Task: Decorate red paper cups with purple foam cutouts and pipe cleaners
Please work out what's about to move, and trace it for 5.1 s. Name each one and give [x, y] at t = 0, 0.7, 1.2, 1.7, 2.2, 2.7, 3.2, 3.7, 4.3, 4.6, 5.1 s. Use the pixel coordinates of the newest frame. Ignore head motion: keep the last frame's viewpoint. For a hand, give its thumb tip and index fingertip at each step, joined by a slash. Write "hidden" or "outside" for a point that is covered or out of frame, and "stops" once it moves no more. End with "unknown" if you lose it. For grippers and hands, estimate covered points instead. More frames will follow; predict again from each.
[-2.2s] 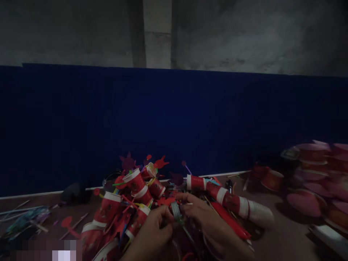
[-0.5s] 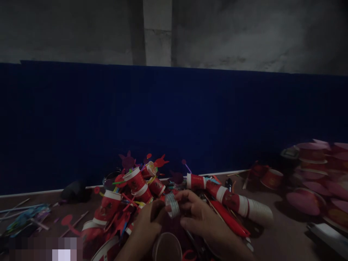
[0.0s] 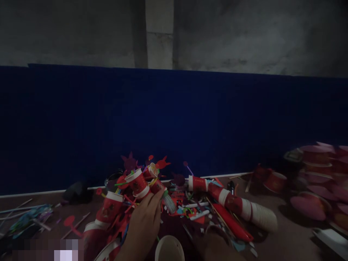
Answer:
small roll of clear tape: [170, 205] [171, 208] [174, 209] [183, 223] [169, 212] [167, 220] [170, 221] [174, 222] [174, 216] [172, 216] hidden
green bendy straw bundle: [165, 194] [166, 197] [165, 202] [170, 204] [165, 200] [170, 204] [171, 211] [164, 201] [160, 205] [159, 206] [160, 212]
dark-handled scissors: hidden hidden [192, 205] [187, 205] [190, 201] [196, 214] [192, 218] [189, 218] [186, 216] stops
left hand: [157, 204]/[164, 189] [158, 206]/[167, 193] [159, 212]/[169, 199] [157, 213]/[168, 205] [160, 204]/[163, 197] [159, 208]/[169, 204] [160, 211]/[172, 209] [160, 204]/[166, 199] [166, 200]/[165, 211] [164, 197]/[164, 204] [170, 200]/[170, 206]
right hand: [199, 256]/[190, 251] [210, 252]/[195, 237] [183, 221]/[185, 202] [179, 216]/[181, 204] [193, 226]/[186, 206] [210, 236]/[190, 218] [207, 234]/[184, 226] [204, 230]/[188, 220] [198, 231]/[188, 223] [197, 230]/[186, 218] [185, 226]/[178, 215]

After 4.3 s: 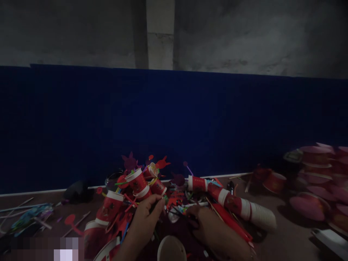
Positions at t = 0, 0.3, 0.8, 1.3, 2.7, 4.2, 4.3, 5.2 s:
green bendy straw bundle: [159, 204] [158, 206] [160, 212] [160, 213] [167, 220] [183, 219] [180, 221] [175, 218]
left hand: [166, 199]/[165, 211] [164, 197]/[164, 203] [170, 199]/[169, 205] [173, 204]/[173, 209] [166, 199]/[160, 196] [173, 208]/[177, 217] [175, 211]/[177, 222] unknown
right hand: [197, 231]/[187, 222] [196, 229]/[185, 217] [184, 225]/[177, 214] [185, 223]/[171, 211] unknown

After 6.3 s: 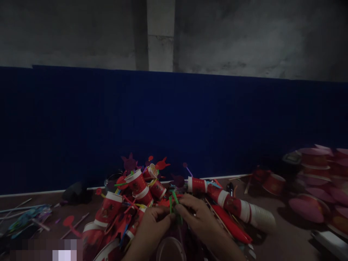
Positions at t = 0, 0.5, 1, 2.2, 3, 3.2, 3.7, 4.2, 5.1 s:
green bendy straw bundle: [174, 208] [181, 208] [185, 203] [184, 207] [179, 218] [186, 225] hidden hidden [198, 230]
red paper cup with white rim: [171, 250] [171, 250] [173, 248] [180, 221] [177, 220] [178, 221] [183, 230] [186, 231] [179, 235]
left hand: [179, 214]/[180, 215] [180, 222]/[181, 211] [168, 235]/[170, 225] [193, 236]/[180, 205] [188, 235]/[178, 204] [191, 238]/[180, 205] [193, 245]/[185, 211] [194, 247]/[190, 214] [195, 260]/[187, 209]
right hand: [177, 205]/[178, 216] [180, 203]/[181, 214] [183, 201]/[182, 210] [185, 206]/[179, 212] [181, 221]/[172, 220] [180, 228]/[174, 229] [181, 228]/[181, 235] [183, 233]/[184, 245] [183, 233]/[176, 240]

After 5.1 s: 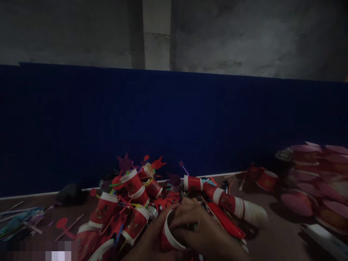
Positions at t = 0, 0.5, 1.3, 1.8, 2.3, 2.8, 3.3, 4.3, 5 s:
green bendy straw bundle: [191, 227] [191, 228] [170, 203] [169, 195] [179, 212] [178, 216] [181, 219] [185, 211] [184, 220]
red paper cup with white rim: [172, 233] [173, 235] [164, 211] [159, 208] [174, 217] [176, 221] [175, 220] [173, 219] [173, 218]
left hand: [188, 257]/[181, 207] [188, 260]/[180, 204] [177, 221]/[164, 191] [172, 214]/[162, 193] [184, 232]/[169, 200] [186, 238]/[176, 204] unknown
right hand: [177, 231]/[170, 238] [175, 228]/[175, 245] [172, 217]/[167, 221] [176, 220]/[167, 222] [184, 190]/[178, 192] [179, 195]/[177, 189] [178, 199]/[177, 204] [181, 208]/[177, 213] [179, 209]/[177, 213]

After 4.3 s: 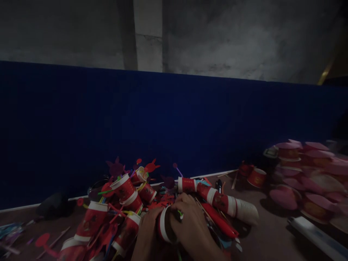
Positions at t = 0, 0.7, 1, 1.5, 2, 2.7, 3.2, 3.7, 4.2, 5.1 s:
green bendy straw bundle: [179, 216] [178, 226] [178, 226] hidden hidden [163, 214] [157, 209] [169, 218] [168, 213] [167, 214]
red paper cup with white rim: [167, 225] [167, 225] [167, 225] [168, 227] [168, 228] [164, 229] [161, 233] [170, 234] [170, 229] [171, 229]
left hand: [171, 230]/[166, 210] [176, 239]/[162, 210] [178, 241]/[164, 210] [173, 239]/[162, 212] [173, 239]/[163, 214] [161, 230]/[167, 212] [152, 226]/[162, 214] [165, 248]/[171, 214] [167, 238]/[173, 220] [153, 221]/[153, 216]
right hand: [175, 214]/[170, 219] [173, 214]/[171, 219] [172, 214]/[169, 219] [172, 214]/[168, 220] [173, 213]/[169, 219] [174, 211]/[168, 215] [185, 218]/[180, 222] [175, 214]/[171, 212] [172, 208]/[168, 212] [174, 215]/[171, 220]

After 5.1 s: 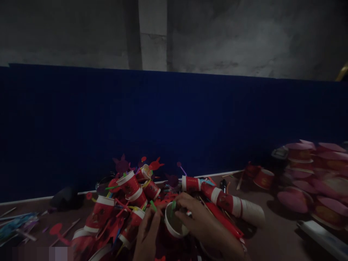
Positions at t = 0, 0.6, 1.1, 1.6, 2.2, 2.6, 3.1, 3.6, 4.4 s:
green bendy straw bundle: [171, 210] [159, 213] [156, 210] [165, 216] [166, 216] [165, 217] [175, 211] [174, 206] [168, 199]
red paper cup with white rim: [175, 225] [164, 223] [163, 228] [167, 225] [169, 232] [168, 230] [173, 220] [170, 216] [169, 209]
left hand: [157, 216]/[157, 211] [154, 208]/[156, 207] [153, 201]/[158, 204] [162, 210]/[164, 212] [167, 216]/[167, 219] [164, 217]/[166, 220] [180, 235]/[176, 208] [173, 227]/[171, 211] [155, 202]/[160, 197]
right hand: [178, 211]/[175, 216] [176, 200]/[169, 198] [172, 209]/[169, 209] [172, 201]/[168, 210] [167, 210]/[168, 221] [166, 212]/[162, 214] [177, 197]/[177, 205] [176, 198]/[171, 188] [171, 219]/[166, 195]

